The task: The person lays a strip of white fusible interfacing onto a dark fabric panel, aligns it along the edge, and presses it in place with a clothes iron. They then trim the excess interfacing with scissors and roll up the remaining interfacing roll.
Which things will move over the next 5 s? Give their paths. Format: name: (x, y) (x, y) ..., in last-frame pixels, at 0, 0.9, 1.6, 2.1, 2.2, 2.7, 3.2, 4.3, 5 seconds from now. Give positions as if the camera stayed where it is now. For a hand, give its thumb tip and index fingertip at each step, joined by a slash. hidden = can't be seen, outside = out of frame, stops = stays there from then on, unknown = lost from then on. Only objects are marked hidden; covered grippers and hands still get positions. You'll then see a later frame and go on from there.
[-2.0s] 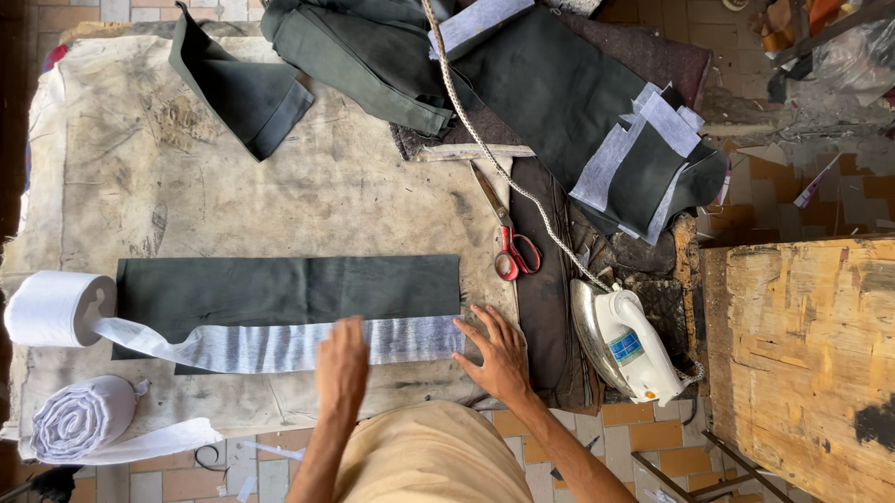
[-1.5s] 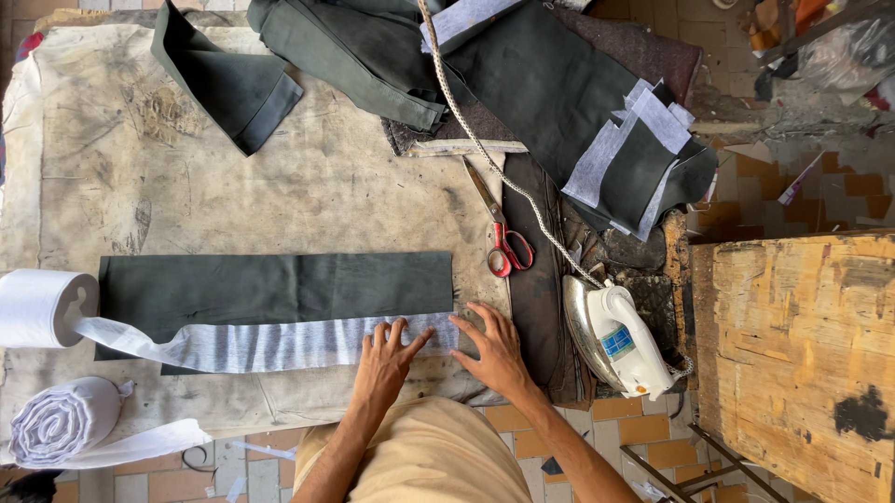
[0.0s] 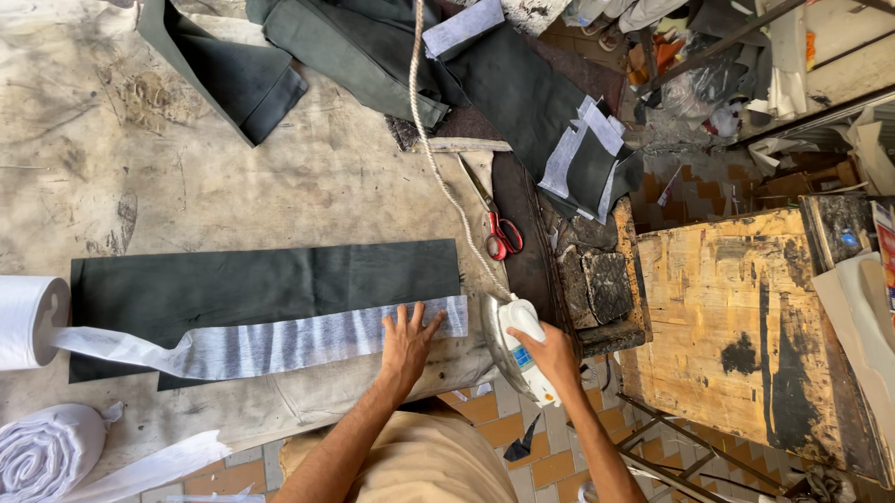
white clothes iron: (520, 349) (495, 348) (504, 338) (478, 340) (477, 338) (477, 336) (471, 333) (394, 317) (398, 313)
left hand: (417, 347)/(447, 302) (411, 339)/(422, 309) (415, 332)/(419, 309) (315, 345)/(305, 319) (279, 351)/(265, 326) (246, 354)/(230, 326) (254, 352)/(238, 326) (241, 351)/(231, 323) (252, 357)/(242, 329)
right hand: (511, 333)/(520, 333) (485, 334)/(497, 334) (495, 330)/(505, 326) (465, 328)/(479, 333) (465, 327)/(478, 335) (459, 324)/(483, 335) (461, 323)/(477, 323) (382, 341)/(396, 323) (384, 343)/(413, 328)

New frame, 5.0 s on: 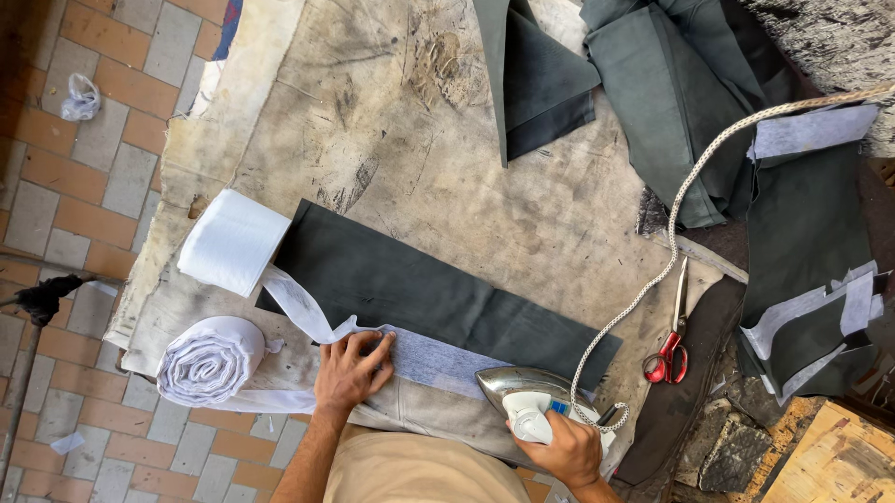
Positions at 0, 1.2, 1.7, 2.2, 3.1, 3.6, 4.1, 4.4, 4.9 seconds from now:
white clothes iron: (538, 405) (582, 484) (468, 432) (453, 389) (465, 390) (508, 449) outside outside outside
white fusible interfacing strip: (422, 361) (438, 391) (404, 384) (392, 356) (391, 354) (414, 366) (446, 403) (451, 397) (446, 378)
left hand: (389, 356)/(395, 331) (407, 384)/(411, 356) (387, 382)/(398, 354) (377, 363)/(384, 332) (379, 363)/(389, 332) (388, 361)/(401, 338) (395, 400)/(406, 389) (382, 401)/(391, 393) (372, 393)/(381, 387)
right hand: (512, 427)/(545, 432) (562, 479)/(581, 449) (443, 423)/(478, 409) (440, 413)/(462, 399) (436, 413)/(466, 406) (493, 475)/(520, 451) outside/(720, 495) outside/(741, 471) (555, 394)/(578, 388)

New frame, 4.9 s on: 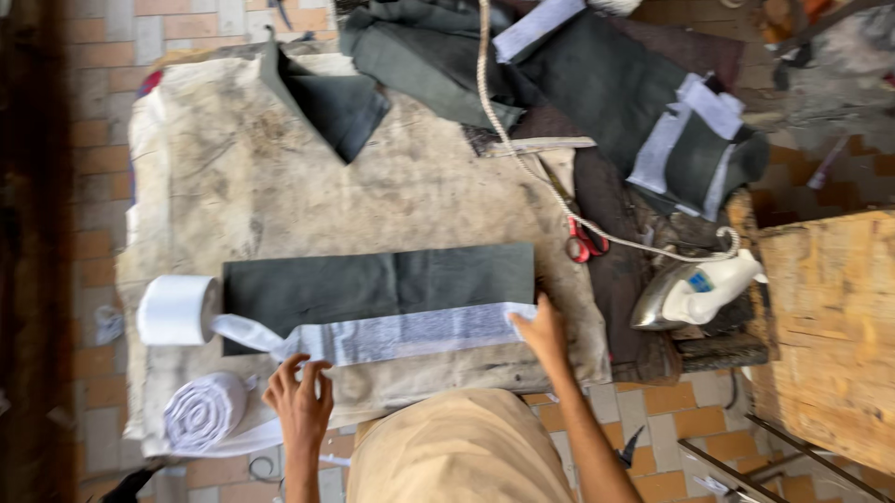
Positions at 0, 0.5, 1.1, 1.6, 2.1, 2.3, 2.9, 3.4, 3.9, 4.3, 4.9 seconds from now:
white clothes iron: (695, 292) (695, 292) (695, 292) (695, 292) (695, 292) (695, 292) (695, 292) (695, 292) (695, 292) (695, 292) (690, 313)
long dark rectangular fabric panel: (380, 293) (477, 280) (493, 273) stops
white fusible interfacing strip: (392, 335) (466, 317) (460, 313) (458, 315) (456, 315) (454, 315) (455, 316) (455, 316) (455, 316) (447, 317) (437, 320)
left hand: (324, 369)/(328, 359) (316, 357)/(319, 343) (311, 321)/(327, 288) (340, 318)/(327, 292) (332, 311)/(315, 304) (330, 317)/(317, 304) (419, 352)/(426, 320) (365, 337)/(360, 310) (356, 329)/(327, 297) (358, 327)/(324, 294) (347, 326)/(313, 292)
right hand: (507, 311)/(528, 298) (598, 296)/(611, 290) (508, 307)/(524, 289) (505, 322)/(522, 295) (505, 323)/(524, 296) (506, 324)/(523, 297) (505, 322)/(525, 295) (496, 320)/(526, 296) (487, 328)/(527, 299) (518, 334)/(528, 300) (715, 334)/(706, 310)

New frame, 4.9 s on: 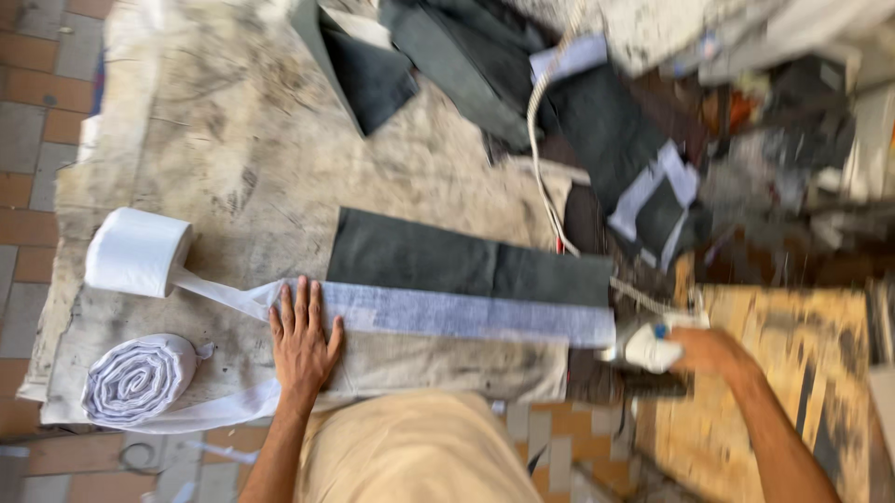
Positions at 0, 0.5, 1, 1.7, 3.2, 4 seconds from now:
white clothes iron: (652, 347) (537, 352) (432, 323) (428, 307) (358, 301) (356, 285)
white fusible interfacing strip: (441, 314) (416, 314) (343, 301) (361, 297) (290, 296) (317, 306)
left hand: (345, 304)/(316, 261) (334, 308)/(303, 266) (316, 307)/(286, 262) (307, 319)/(294, 282) (290, 305)/(271, 267) (311, 307)/(291, 298)
right hand: (664, 368)/(658, 346) (534, 377)/(560, 362) (427, 337)/(445, 329) (423, 338)/(440, 332) (350, 317)/(381, 308) (346, 316)/(361, 309)

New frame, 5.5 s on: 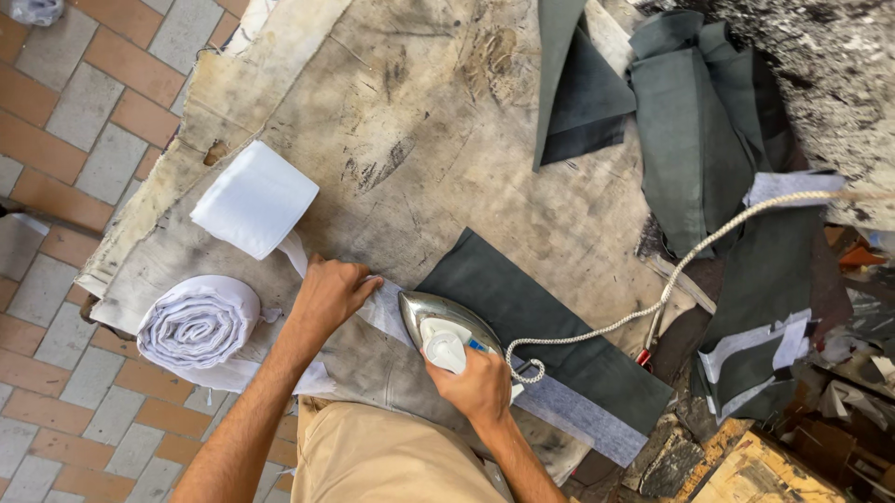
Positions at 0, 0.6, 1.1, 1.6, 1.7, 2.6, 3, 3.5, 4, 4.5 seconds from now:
white clothes iron: (453, 342) (474, 370) (495, 374) (493, 374) (493, 372) (546, 402) (541, 403) (555, 414) (603, 478) (569, 433)
long dark rectangular fabric panel: (543, 335) (543, 335) (543, 335) (543, 335) (543, 335) (543, 335) (543, 335) (543, 335) (531, 350) (445, 285)
white fusible interfacing strip: (387, 309) (402, 296) (417, 316) (395, 318) (395, 311) (425, 333) (431, 343) (459, 333) (457, 325) (421, 317)
left hand: (382, 280)/(364, 285) (398, 287)/(382, 275) (390, 287)/(370, 298) (376, 276)/(359, 292) (382, 277)/(364, 292) (379, 275)/(362, 285) (380, 277)/(366, 287) (414, 305)/(400, 288) (355, 310)/(329, 305) (436, 350)/(473, 328)
right hand: (425, 355)/(453, 361) (462, 403)/(483, 388) (476, 398)/(493, 383) (474, 398)/(497, 399) (474, 398)/(495, 392) (531, 424)/(549, 417) (528, 423)/(550, 419) (543, 439)/(570, 440) (594, 500)/(624, 500) (549, 450)/(577, 444)

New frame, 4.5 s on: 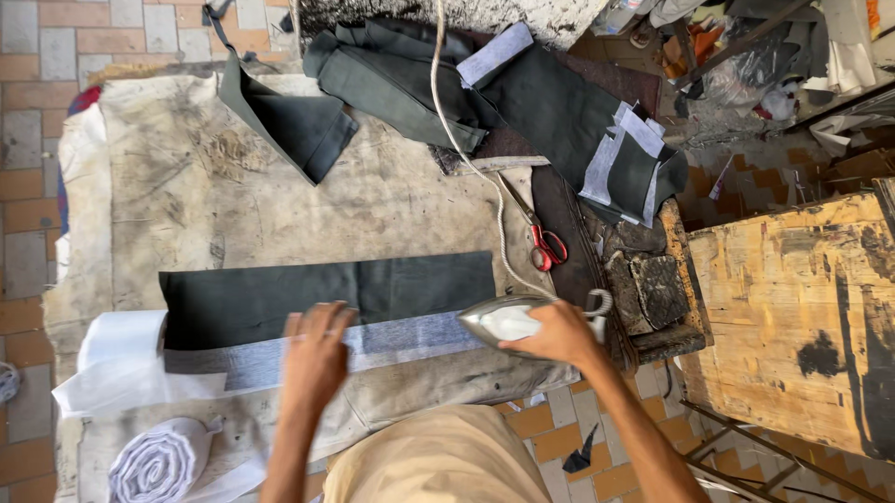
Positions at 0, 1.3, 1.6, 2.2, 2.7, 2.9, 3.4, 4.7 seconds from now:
white clothes iron: (520, 326) (471, 329) (542, 322) (635, 306) (646, 310) stops
red-handled scissors: (536, 228) (536, 228) (536, 228) (536, 228) (526, 225) (529, 229) (536, 289) (517, 425)
white fusible interfacing strip: (357, 347) (310, 358) (321, 355) (345, 350) stops
left hand: (338, 345)/(349, 307) (388, 334)/(393, 300) (397, 343)/(403, 300) (397, 390)/(387, 354) (401, 406)/(395, 387) (420, 396)/(418, 376) (481, 350)/(481, 319) (498, 332)/(495, 320)
right hand: (503, 347)/(530, 327) (458, 351)/(478, 333) (541, 350)/(557, 328) (629, 306)/(652, 283) (516, 267)/(523, 243) (521, 266)/(533, 240) (526, 321)/(541, 323) (520, 426)/(514, 462)

